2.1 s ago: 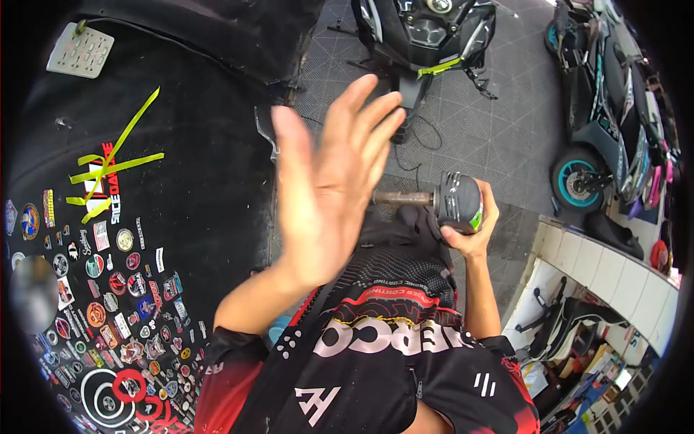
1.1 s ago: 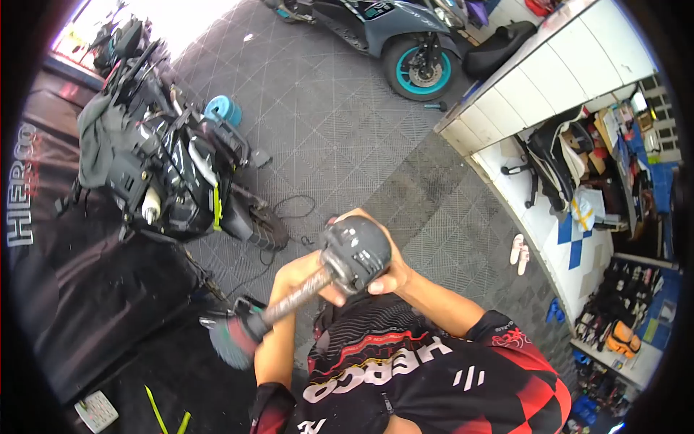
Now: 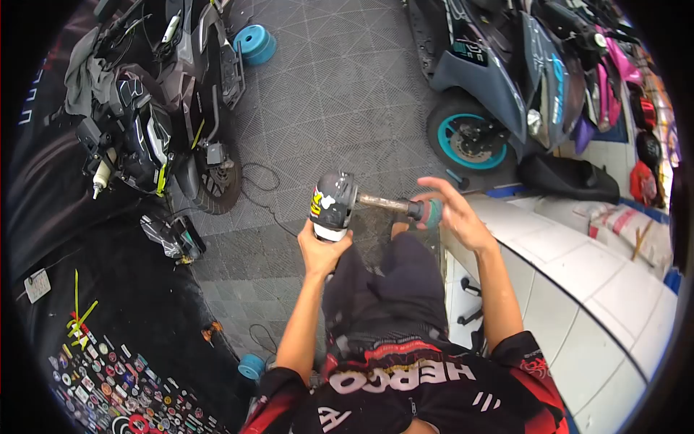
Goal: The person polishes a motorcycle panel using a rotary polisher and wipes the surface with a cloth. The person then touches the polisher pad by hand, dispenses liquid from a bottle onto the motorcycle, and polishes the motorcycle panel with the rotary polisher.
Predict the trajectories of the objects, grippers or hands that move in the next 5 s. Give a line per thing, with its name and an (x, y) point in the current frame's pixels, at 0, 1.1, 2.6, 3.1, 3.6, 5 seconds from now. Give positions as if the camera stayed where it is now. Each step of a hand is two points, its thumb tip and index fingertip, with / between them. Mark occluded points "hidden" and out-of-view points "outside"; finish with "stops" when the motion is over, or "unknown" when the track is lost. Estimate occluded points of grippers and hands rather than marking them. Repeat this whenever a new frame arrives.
black rotary polisher with stickers: (334, 206) (339, 189) (328, 183) stops
left hand: (349, 231)/(333, 219) (349, 203)/(338, 195) (336, 199)/(323, 188) (337, 198)/(325, 189) (338, 197)/(328, 189) (339, 197)/(332, 188)
right hand: (441, 209)/(423, 198) (366, 164)/(363, 166) (365, 170)/(360, 155) (364, 164)/(358, 155) (361, 175)/(358, 164) (364, 161)/(360, 165)

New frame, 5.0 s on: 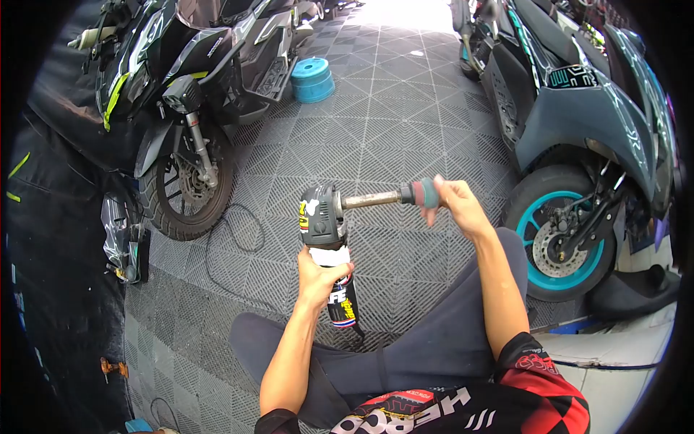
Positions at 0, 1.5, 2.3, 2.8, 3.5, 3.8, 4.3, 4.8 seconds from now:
black rotary polisher with stickers: (327, 226) (329, 229) (330, 232) (319, 230) (359, 239) (356, 242) (363, 240) (362, 238)
left hand: (348, 265)/(339, 244) (350, 264)/(335, 244) (354, 269)/(339, 249) (348, 259)/(320, 243) (268, 230)/(284, 239) (272, 232)/(280, 243) (267, 231)/(265, 227) (269, 234)/(281, 235)
right hand: (434, 181)/(419, 199) (425, 189)/(414, 191) (432, 179)/(417, 203) (390, 219)/(385, 216) (365, 268)/(360, 246) (371, 244)/(362, 253) (373, 247)/(366, 253) (368, 258)/(367, 241)

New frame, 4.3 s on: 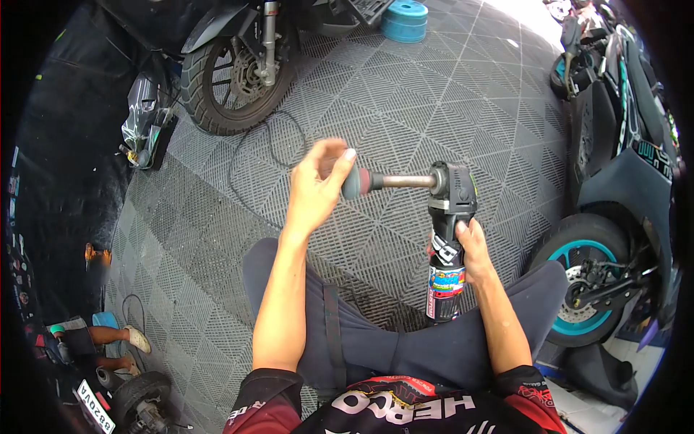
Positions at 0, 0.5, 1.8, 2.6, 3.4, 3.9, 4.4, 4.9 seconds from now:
left hand: (354, 153)/(346, 147) (353, 157)/(358, 163) unknown

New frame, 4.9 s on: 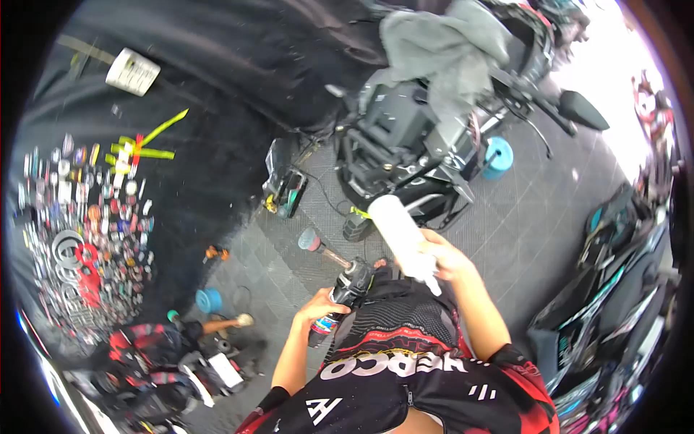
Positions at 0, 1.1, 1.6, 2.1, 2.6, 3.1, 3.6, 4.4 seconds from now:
black rotary polisher with stickers: (349, 284) (407, 311) (445, 287) (445, 244) (444, 255) (438, 249) (435, 233) (436, 245)
white squeeze bottle: (402, 239) (321, 180) stops
left hand: (348, 311)/(346, 300) (374, 328)/(399, 308) (421, 310)/(434, 296) (427, 272)/(435, 262) (421, 274)/(434, 268) (418, 269)/(432, 262) (419, 258)/(433, 250) (416, 272)/(431, 267)
right hand: (413, 245)/(396, 238) (385, 335)/(398, 300) (433, 291)/(443, 279) (438, 247)/(447, 236) (428, 258)/(459, 265) (432, 243)/(459, 246) (437, 231)/(474, 225) (433, 241)/(465, 237)

